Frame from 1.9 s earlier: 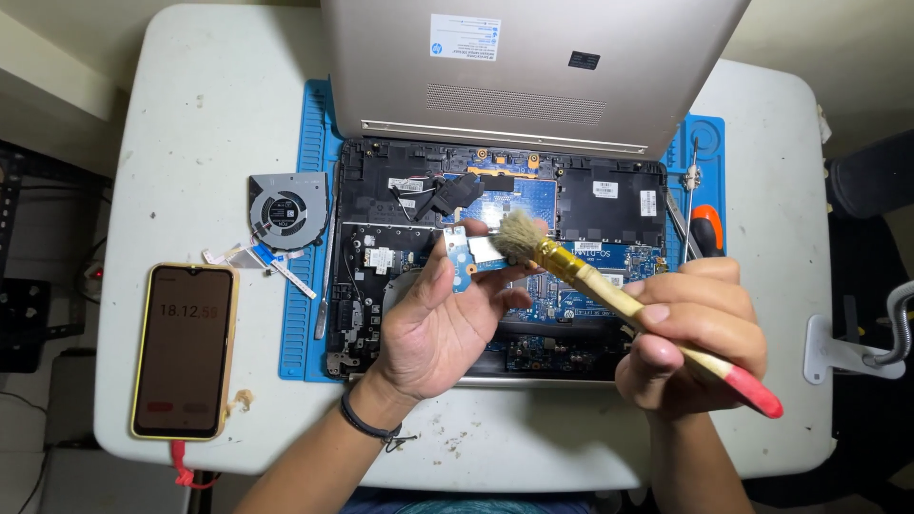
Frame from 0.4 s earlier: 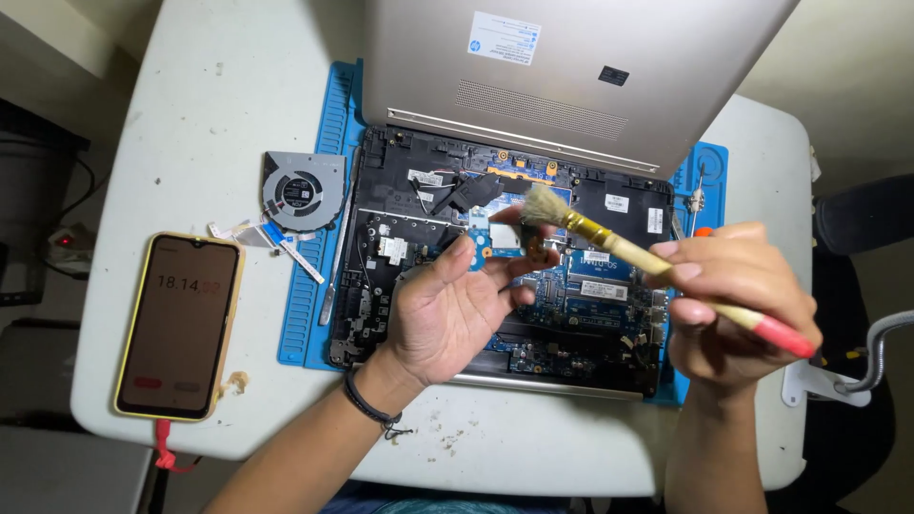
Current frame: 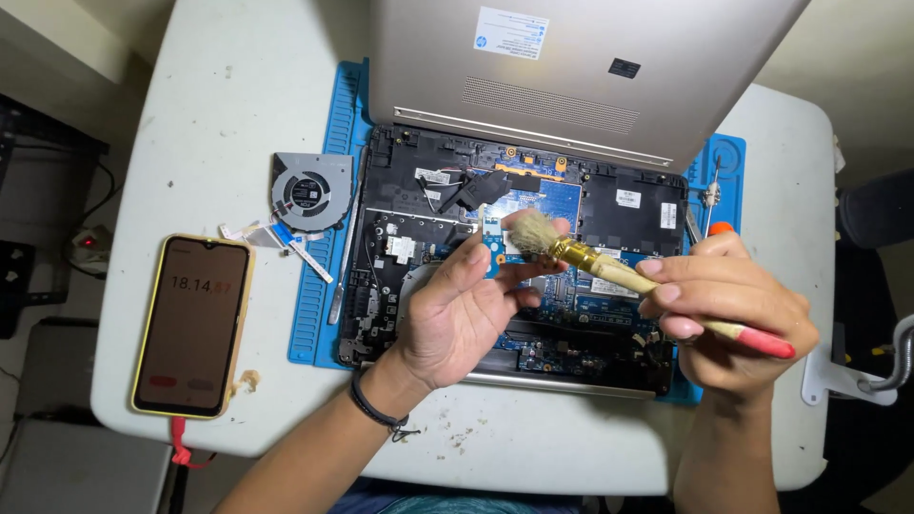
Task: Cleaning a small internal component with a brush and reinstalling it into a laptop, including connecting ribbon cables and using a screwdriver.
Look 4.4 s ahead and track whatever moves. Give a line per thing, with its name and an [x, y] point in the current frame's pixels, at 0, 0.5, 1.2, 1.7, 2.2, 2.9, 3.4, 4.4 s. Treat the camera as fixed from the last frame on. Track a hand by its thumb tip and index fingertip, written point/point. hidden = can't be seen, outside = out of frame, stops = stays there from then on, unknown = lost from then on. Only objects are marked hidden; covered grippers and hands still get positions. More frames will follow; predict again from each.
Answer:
wooden paintbrush with red tip: [643, 286] [657, 284] [715, 287] [717, 288] [696, 296] [733, 280] [719, 282] [730, 279]
small blue circuit board: [508, 243] [522, 244] [538, 256] [529, 256] [541, 260] [545, 271] [543, 271] [538, 259]
left hand: [486, 255]/[531, 216] [487, 251]/[506, 258] [501, 269]/[514, 250] [492, 260]/[535, 238] [504, 269]/[510, 253] [513, 280]/[546, 244] [509, 280]/[541, 249] [499, 270]/[507, 251]
right hand: [661, 301]/[665, 301] [679, 307]/[673, 306] [762, 310]/[745, 295] [743, 297]/[727, 293] [722, 307]/[706, 305] [770, 290]/[763, 286] [745, 296]/[725, 291] [764, 290]/[756, 280]

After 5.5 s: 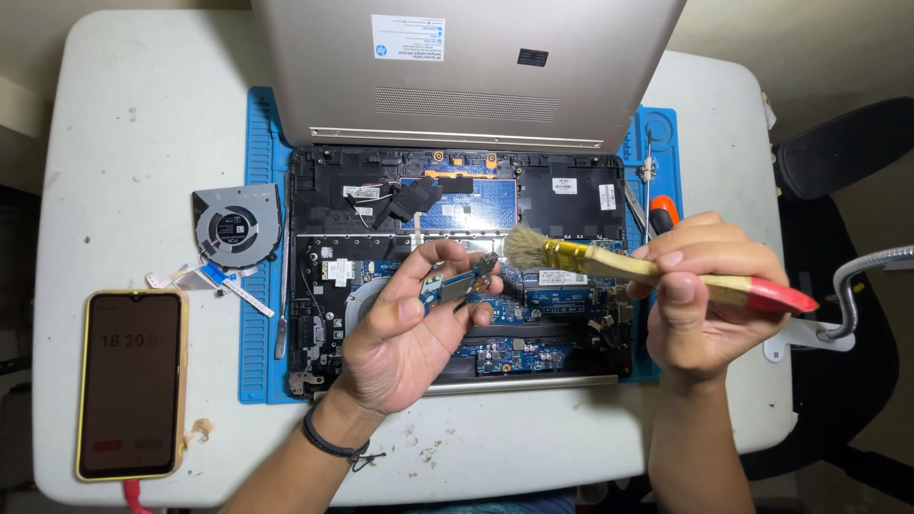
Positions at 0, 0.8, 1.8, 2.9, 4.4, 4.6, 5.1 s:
wooden paintbrush with red tip: [654, 271] [625, 288] [629, 280] [599, 286] [584, 301] stops
small blue circuit board: [457, 283] [464, 278] [448, 280] [458, 280] [452, 259] stops
left hand: [418, 312]/[462, 261] [426, 287]/[463, 261] [442, 274]/[447, 264] [457, 290]/[431, 280] [423, 264]/[423, 262] [418, 262]/[418, 259] [431, 268]/[422, 275]
right hand: [677, 269]/[681, 270] [650, 299]/[638, 293] [656, 298]/[647, 285] [621, 301]/[617, 292] [604, 316]/[596, 309] [607, 317]/[609, 307] [604, 322]/[601, 305]

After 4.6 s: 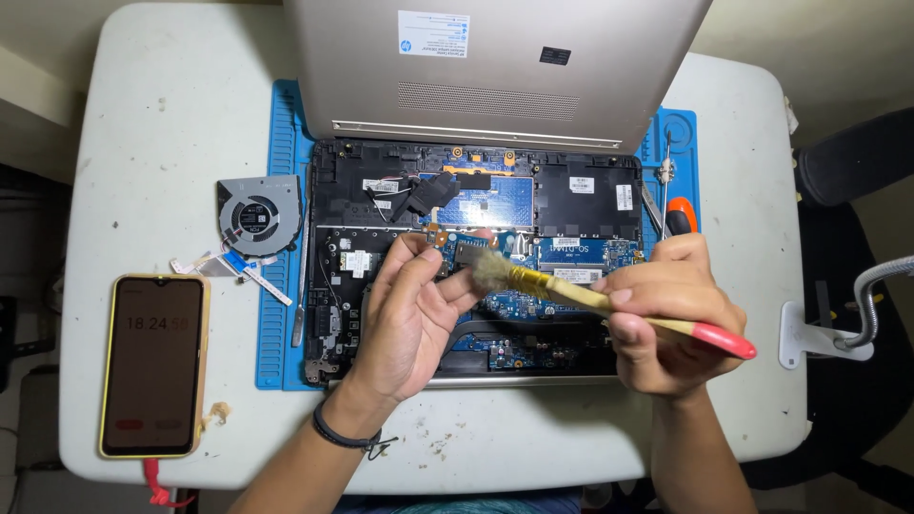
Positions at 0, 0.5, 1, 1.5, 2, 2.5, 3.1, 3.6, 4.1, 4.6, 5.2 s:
wooden paintbrush with red tip: [603, 303] [594, 301] [567, 312] [566, 310] [621, 284] [630, 287] [548, 313] [582, 240] [546, 231] [526, 245] [514, 251]
small blue circuit board: [468, 253] [470, 257] [482, 262] [471, 260] [455, 247] [458, 284] [468, 306] [392, 258] [372, 282] [398, 298] [388, 303]
left hand: [436, 255]/[436, 252] [449, 262]/[440, 268] [449, 262]/[436, 264] [446, 262]/[438, 258] [459, 272]/[445, 251] [469, 290]/[470, 275] [465, 325]/[448, 240] [399, 258]/[388, 223] [363, 264]/[374, 257] [373, 275]/[392, 272] [363, 281]/[381, 276]
right hand: [625, 313]/[626, 304] [622, 318]/[619, 302] [596, 321]/[593, 312] [588, 324]/[587, 314] [655, 295]/[662, 281] [671, 297]/[678, 286] [588, 347]/[581, 323] [611, 226]/[649, 212] [588, 219]/[607, 219] [570, 226]/[575, 237] [415, 328]/[423, 272]

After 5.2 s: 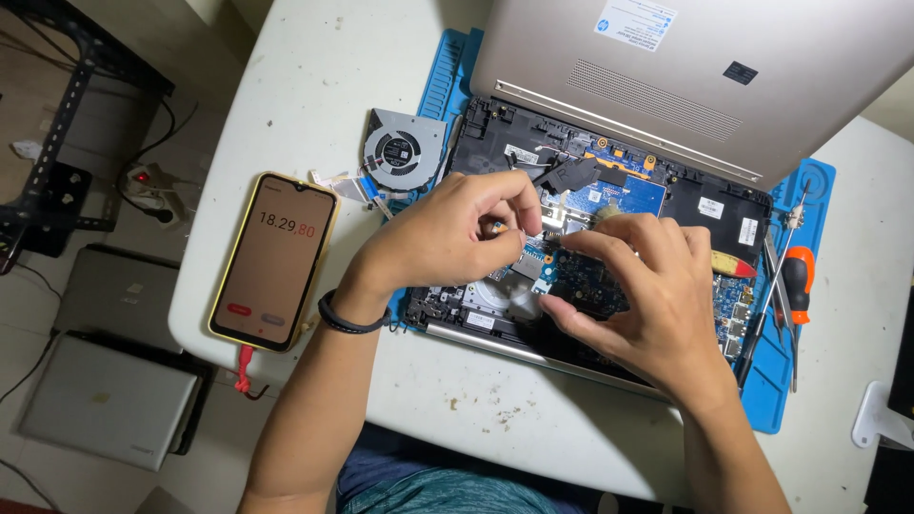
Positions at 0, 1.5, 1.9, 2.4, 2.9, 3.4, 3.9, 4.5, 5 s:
small blue circuit board: [528, 263] [557, 256] [545, 252] [541, 259] [538, 247] [553, 237] [533, 237] [549, 244] [544, 244]
left hand: [510, 236]/[529, 235] [526, 265]/[544, 238] [530, 229]/[517, 256] [516, 276]/[521, 290] [508, 258]/[516, 280] [512, 227]/[539, 236] [507, 216]/[549, 202] [517, 206]/[539, 195] [523, 253]/[517, 257]
right hand: [541, 295]/[566, 244] [587, 281]/[583, 257] [552, 290]/[579, 245] [573, 252]/[595, 223] [574, 242]/[584, 217] [579, 258]/[588, 238] [546, 281]/[556, 277] [586, 263]/[585, 243] [579, 235]/[576, 205]

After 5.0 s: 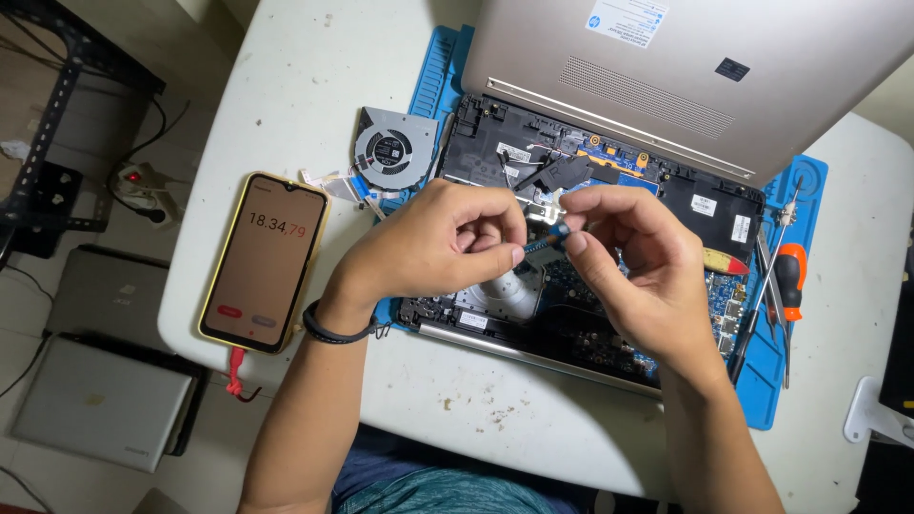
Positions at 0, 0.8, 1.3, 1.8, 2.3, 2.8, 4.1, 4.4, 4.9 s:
small blue circuit board: [537, 244] [523, 265] [537, 271] [548, 239] [560, 228] [571, 225] [444, 261] [439, 269] [440, 273]
left hand: [516, 254]/[510, 257] [516, 260]/[523, 249] [514, 270]/[561, 194] [536, 254]/[548, 215] [558, 234]/[552, 213] [569, 231]/[551, 219] [447, 171]/[454, 201] [444, 182]/[448, 208] [442, 192]/[437, 232]
right hand: [572, 235]/[569, 205] [558, 287]/[565, 297] [580, 280]/[592, 293] [593, 257]/[606, 242] [600, 234]/[610, 232] [607, 228]/[626, 212] [469, 249]/[480, 240] [463, 257]/[471, 250] [471, 255]/[473, 249]

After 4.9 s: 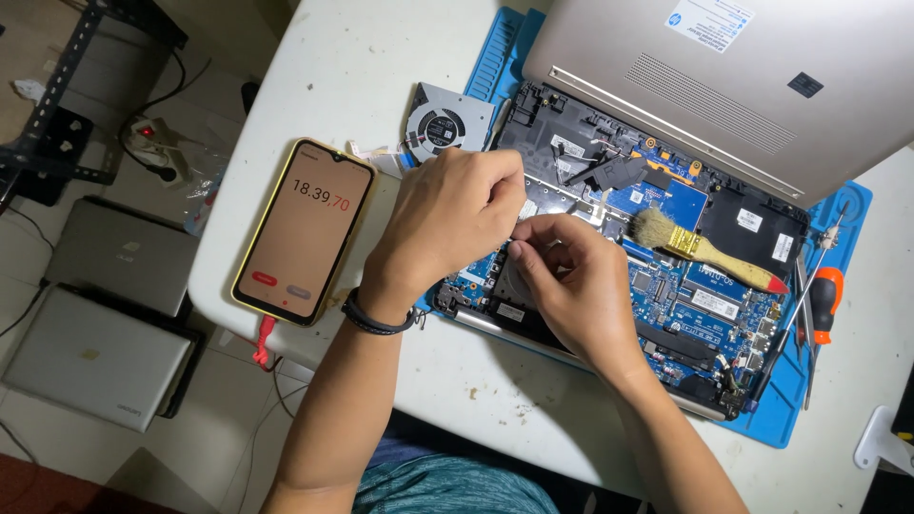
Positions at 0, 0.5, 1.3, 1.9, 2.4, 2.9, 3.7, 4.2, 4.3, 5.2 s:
left hand: [504, 177]/[493, 217] [488, 191]/[483, 224] [464, 222]/[481, 236] [465, 215]/[477, 219] [464, 212]/[473, 216] [458, 214]/[466, 223] [456, 213]/[466, 227] [457, 220]/[469, 230] stops
right hand: [515, 245]/[518, 239] [518, 246]/[513, 235] [493, 256]/[505, 234] [506, 253]/[507, 232] [511, 252]/[508, 231] [512, 242]/[503, 229] [489, 270]/[485, 247] [469, 287]/[468, 272] [484, 278]/[478, 255] [492, 277]/[494, 252]

